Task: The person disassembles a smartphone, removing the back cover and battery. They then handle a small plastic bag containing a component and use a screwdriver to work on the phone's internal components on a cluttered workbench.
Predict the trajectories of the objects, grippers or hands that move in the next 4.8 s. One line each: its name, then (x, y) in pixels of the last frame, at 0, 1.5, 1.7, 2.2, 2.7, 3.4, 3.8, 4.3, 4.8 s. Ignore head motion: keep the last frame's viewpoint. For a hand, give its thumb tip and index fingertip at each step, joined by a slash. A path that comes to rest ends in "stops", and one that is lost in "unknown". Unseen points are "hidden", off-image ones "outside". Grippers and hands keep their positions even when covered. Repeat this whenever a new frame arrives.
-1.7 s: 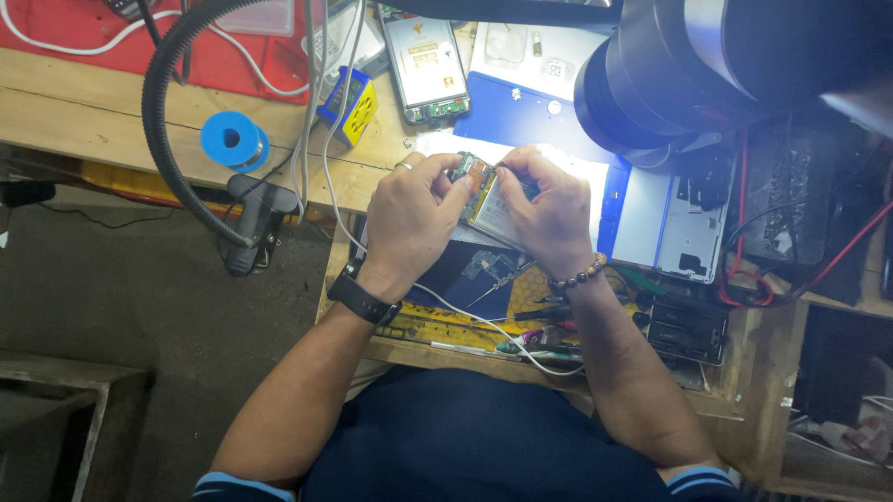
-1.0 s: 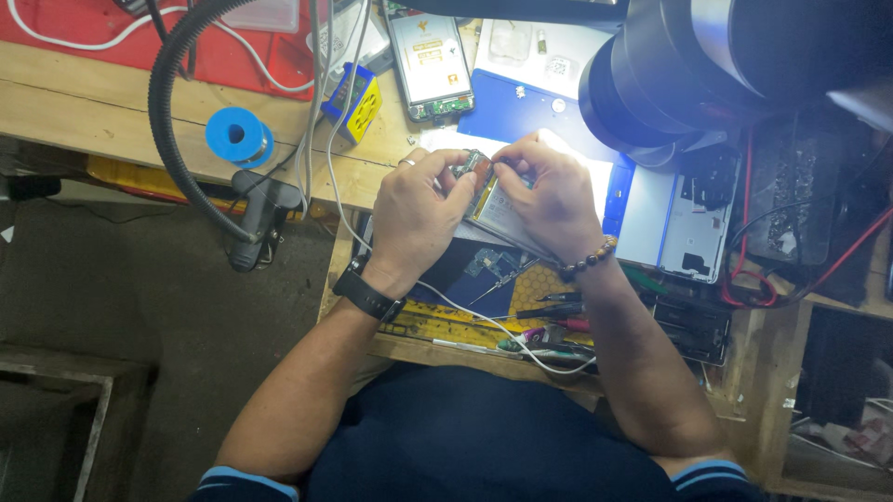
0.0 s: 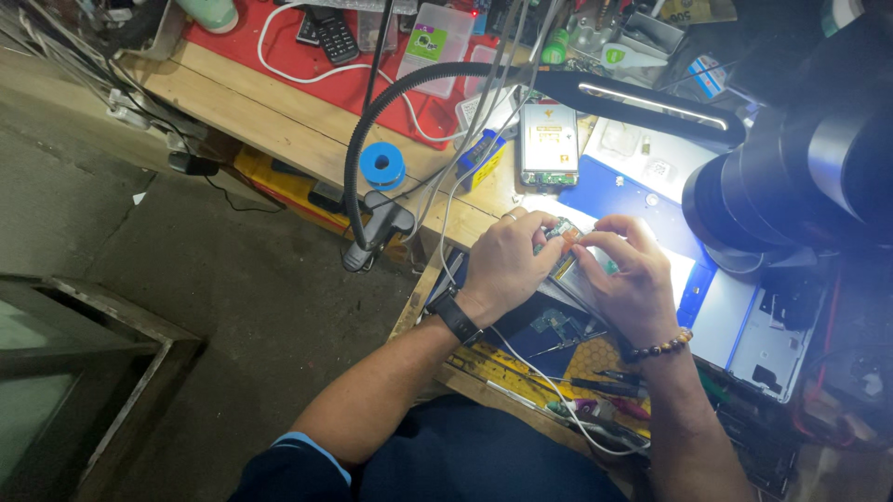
opened smartphone frame with battery: (579, 272) (588, 289) (584, 288) (580, 287) (574, 284) (580, 287) (584, 287) (579, 286) (575, 288)
right hand: (576, 251)/(581, 240) (576, 237)/(581, 230) (577, 236)/(585, 232) (575, 233)/(580, 223) (577, 233)/(580, 225) (576, 233)/(579, 224) (588, 232)/(586, 224) (586, 251)/(589, 227) (579, 234)/(578, 230)

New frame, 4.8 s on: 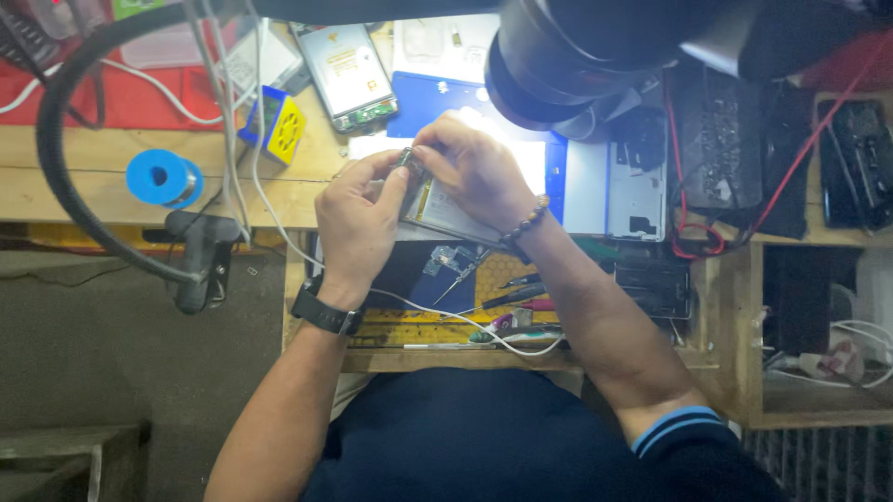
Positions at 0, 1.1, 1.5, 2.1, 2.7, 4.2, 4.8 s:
opened smartphone frame with battery: (446, 209) (446, 201) (442, 200) (457, 202) (457, 202) (472, 174) (464, 184)
small phone motherboard with copper shield: (407, 160) (394, 168) (397, 175) (541, 222) (632, 174) (634, 181) (634, 181)
left hand: (402, 171)/(400, 151) (386, 162)/(383, 156) (389, 175)/(391, 158) (440, 241)/(439, 214) (384, 229)/(379, 221) (425, 161)/(417, 142) (414, 175)/(396, 138)
right hand: (419, 154)/(418, 150) (431, 148)/(430, 144) (439, 189)/(432, 153) (555, 225)/(559, 217) (637, 207)/(637, 200) (519, 190)/(520, 178) (507, 215)/(510, 195)

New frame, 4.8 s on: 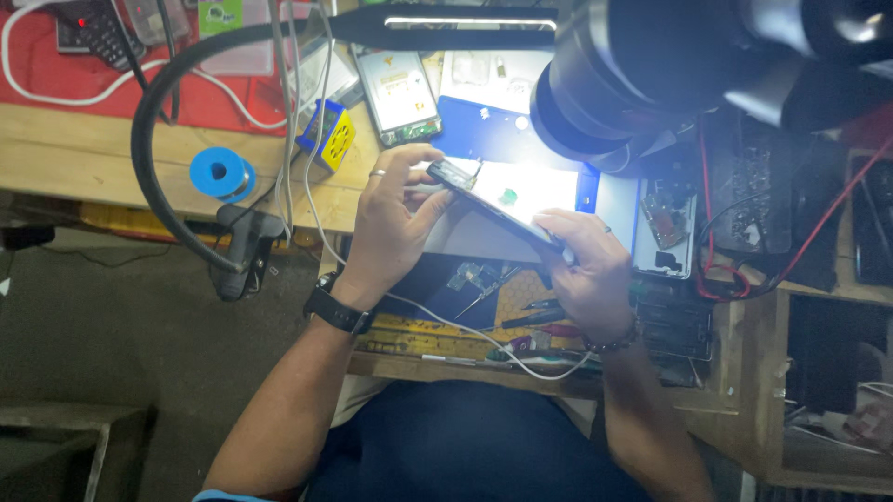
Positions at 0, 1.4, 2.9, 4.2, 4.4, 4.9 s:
opened smartphone frame with battery: (495, 206) (489, 219) (494, 245) (504, 200) (508, 195) (512, 200)
left hand: (450, 193)/(437, 157) (463, 225)/(422, 172) (470, 230)/(465, 194) (500, 238)/(504, 187) (498, 230)/(506, 184) (500, 227)/(509, 189)
right hand: (535, 239)/(539, 220) (497, 291)/(518, 255) (460, 325)/(480, 293) (494, 259)/(532, 208) (490, 259)/(535, 206) (494, 267)/(529, 209)

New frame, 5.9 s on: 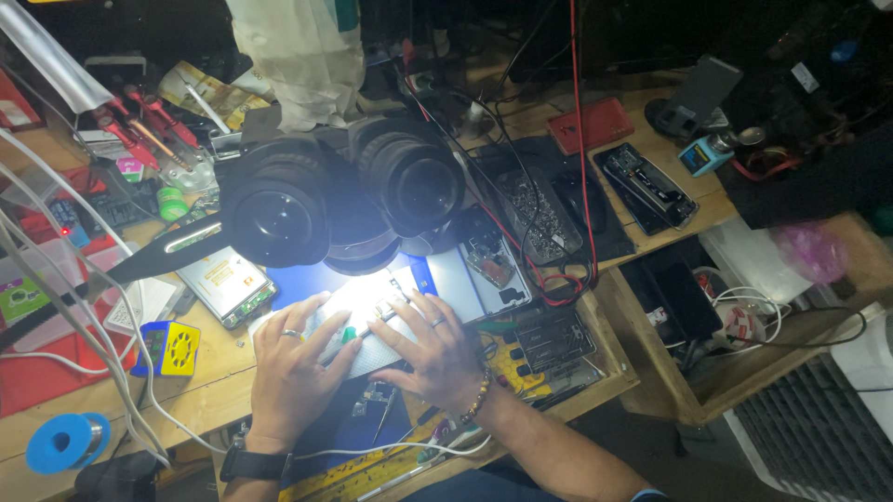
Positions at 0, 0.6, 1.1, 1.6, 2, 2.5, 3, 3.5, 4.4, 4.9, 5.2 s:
opened smartphone frame with battery: (363, 311) (364, 314) (364, 314) (349, 315) (346, 323) (351, 325) (357, 328) stops
left hand: (354, 346)/(346, 314) (357, 350)/(343, 315) (358, 348)/(346, 315) (358, 344)/(345, 313) (360, 348)/(343, 322) (354, 353)/(339, 331) (356, 357)/(338, 327) (352, 364)/(335, 334) (344, 370)/(330, 342) (347, 368)/(331, 341) (354, 364)/(336, 335)
right hand: (373, 382)/(370, 321) (371, 382)/(375, 323) (374, 378)/(379, 324) (386, 373)/(388, 338) (435, 336)/(432, 325) (492, 370)/(490, 363) (478, 437)/(472, 425) (536, 395)/(527, 393) (538, 429)/(530, 412) (510, 463)/(510, 431) (504, 425)/(500, 410)

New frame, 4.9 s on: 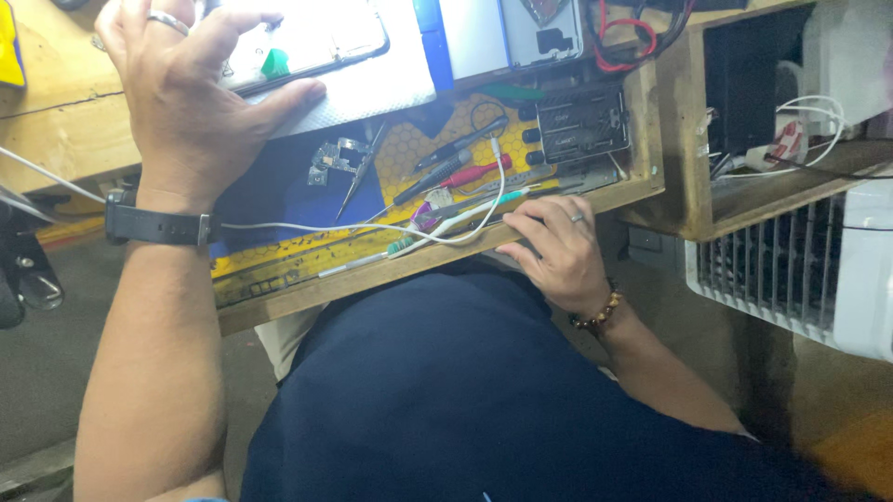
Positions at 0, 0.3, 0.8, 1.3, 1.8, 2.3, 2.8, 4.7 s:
opened smartphone frame with battery: (307, 38) (304, 33) (288, 1) (268, 10) stops
slim gray precision hand tool: (459, 145) (459, 145) (448, 139) (478, 118) (468, 176) hidden hidden hidden
left hand: (290, 102)/(258, 49) (300, 98)/(264, 39) (302, 60)/(264, 2) (275, 33)/outside (161, 452)/(194, 431) outside outside unknown
right hand: (498, 251)/(507, 218) (504, 210)/(505, 191) (475, 143)/(476, 128) (485, 146)/(474, 112) (468, 188)/(457, 154) unknown

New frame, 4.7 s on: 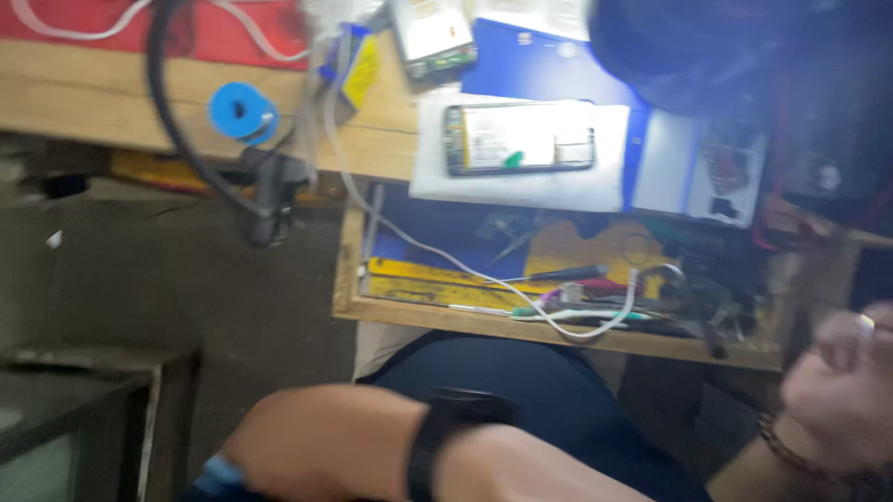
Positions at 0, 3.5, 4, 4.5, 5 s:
opened smartphone frame with battery: (520, 137) (538, 137) (539, 129) (538, 120) (540, 114)

